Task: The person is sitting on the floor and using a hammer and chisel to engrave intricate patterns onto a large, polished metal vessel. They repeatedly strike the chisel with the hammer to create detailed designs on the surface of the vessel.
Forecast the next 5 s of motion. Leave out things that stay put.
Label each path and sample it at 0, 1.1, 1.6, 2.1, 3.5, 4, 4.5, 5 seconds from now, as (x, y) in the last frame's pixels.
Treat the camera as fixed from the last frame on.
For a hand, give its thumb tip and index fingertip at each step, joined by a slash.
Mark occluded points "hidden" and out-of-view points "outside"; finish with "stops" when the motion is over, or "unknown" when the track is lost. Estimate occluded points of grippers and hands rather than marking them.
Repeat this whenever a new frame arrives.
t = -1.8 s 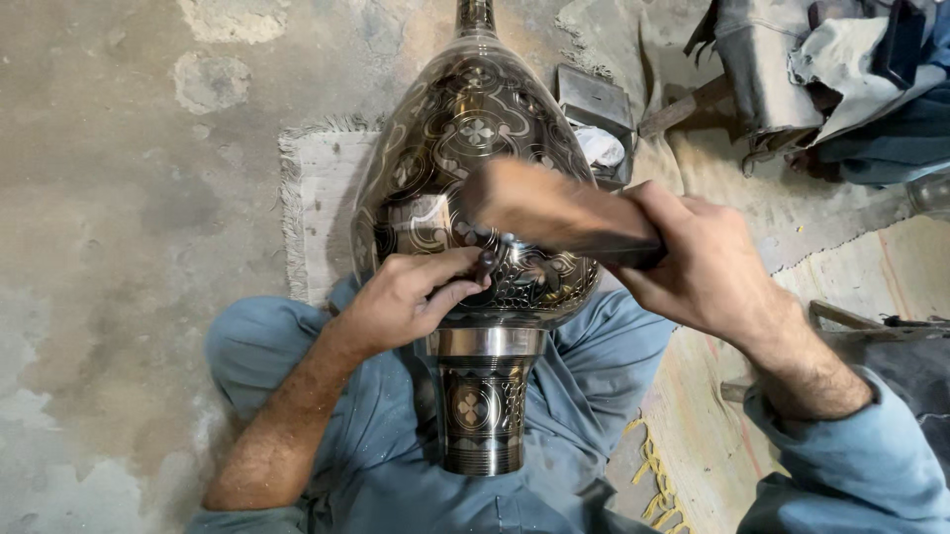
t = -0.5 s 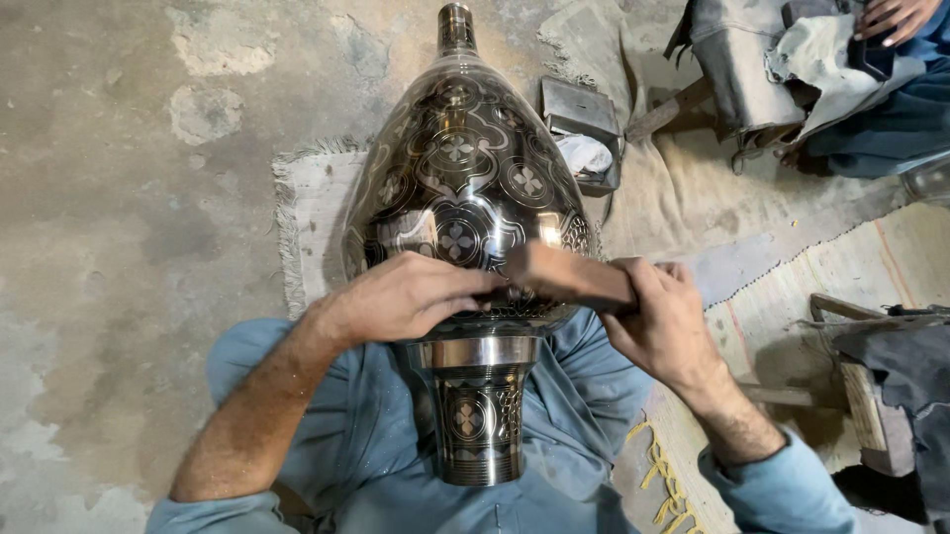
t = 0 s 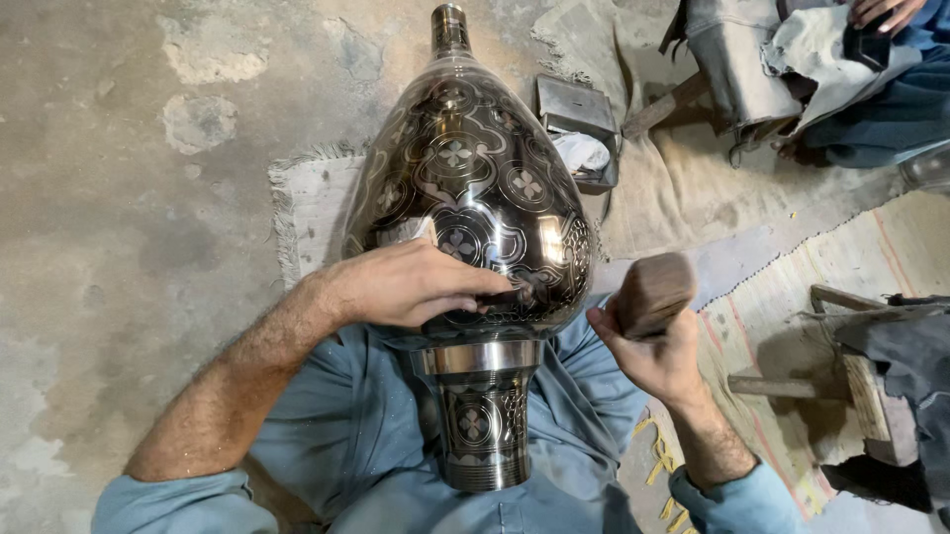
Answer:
wooden striking stick (mallet): (653, 297) (541, 227) (439, 250) (460, 267) (628, 322) (594, 278) (497, 212) (410, 251)
small metal chisel: hidden (444, 283) (419, 305) hidden hidden (433, 281) (405, 333) (411, 320)
left hand: (470, 312)/(516, 285) (441, 308)/(447, 284) (430, 309)/(414, 296) (429, 305)/(427, 285) (458, 328)/(503, 308) (439, 297)/(440, 270) (435, 325)/(399, 319) (432, 315)/(406, 320)
right hand: (594, 312)/(612, 305) (566, 239)/(563, 217) (438, 255)/(443, 226) (502, 252)/(472, 228) (591, 299)/(619, 282) (605, 300)/(609, 252) (479, 226)/(485, 195) (368, 302)/(404, 265)

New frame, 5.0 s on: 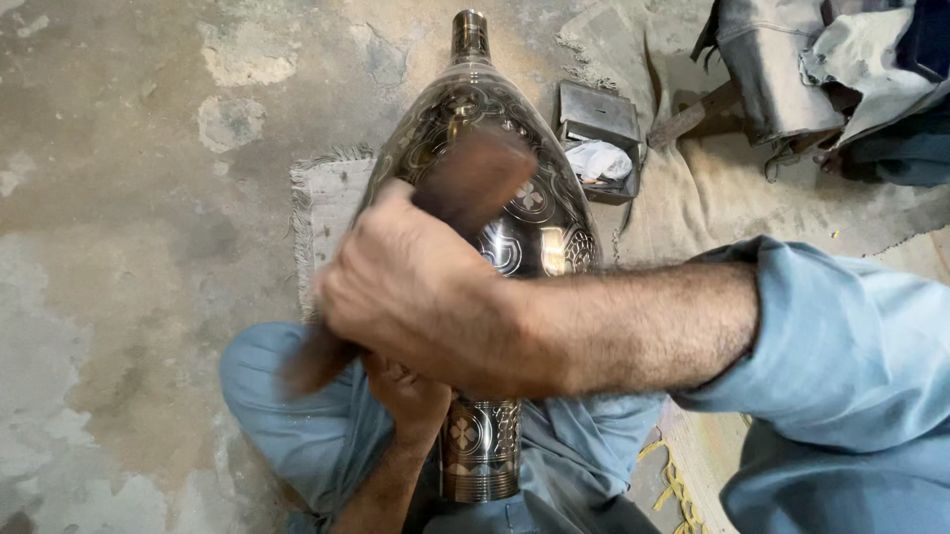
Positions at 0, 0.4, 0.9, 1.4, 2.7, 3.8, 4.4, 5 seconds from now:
wooden striking stick (mallet): (408, 255) (458, 224) (509, 226) (613, 254) (651, 347) (505, 216) (449, 265) (435, 276)
small metal chisel: (414, 322) (420, 312) (443, 296) hidden hidden (436, 305) (434, 317) (450, 317)
left hand: (438, 318)/(411, 321) (446, 315)/(426, 308) (454, 309)/(450, 289) (469, 314)/(477, 290) (477, 340)/(524, 325) (456, 317)/(441, 293) (465, 319)/(453, 311) (465, 318)/(459, 308)
right hand: (363, 303)/(401, 269) (416, 254)/(446, 229) (540, 234)/(523, 192) (622, 267)/(603, 217) (614, 309)/(636, 293) (556, 230)/(541, 195) (475, 244)/(467, 218) (444, 269)/(442, 233)

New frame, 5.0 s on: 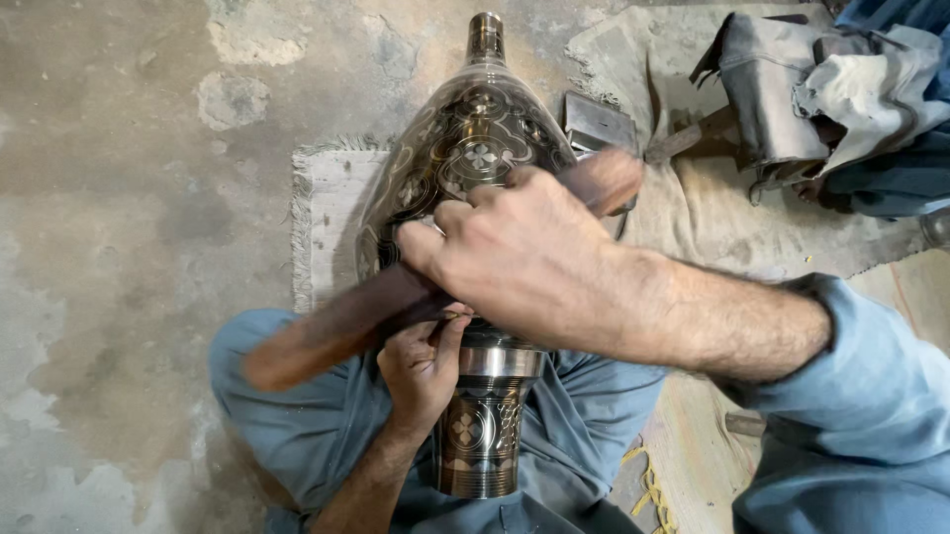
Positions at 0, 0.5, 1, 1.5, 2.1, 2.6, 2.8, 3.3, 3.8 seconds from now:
wooden striking stick (mallet): (445, 270) (581, 229) (613, 273) (615, 292) (647, 265) (586, 248) (558, 241) (455, 284) (587, 213)
small metal chisel: (448, 314) (452, 294) (496, 304) (498, 297) (496, 301) (462, 306) (447, 310) (445, 306) (442, 301)
left hand: (463, 317)/(458, 306) (461, 307)/(460, 278) (478, 318)/(504, 291) (476, 314)/(507, 284) (477, 317)/(501, 287) (461, 317)/(464, 297) (457, 316)/(457, 294) (451, 322)/(446, 327) (459, 314)/(447, 287)
right hand: (456, 264)/(456, 228) (605, 238)/(595, 213) (637, 303)/(641, 263) (630, 313)/(631, 264) (633, 297)/(638, 245) (596, 257)/(582, 220) (555, 247)/(543, 219) (438, 287)/(447, 261) (570, 214)/(570, 189)

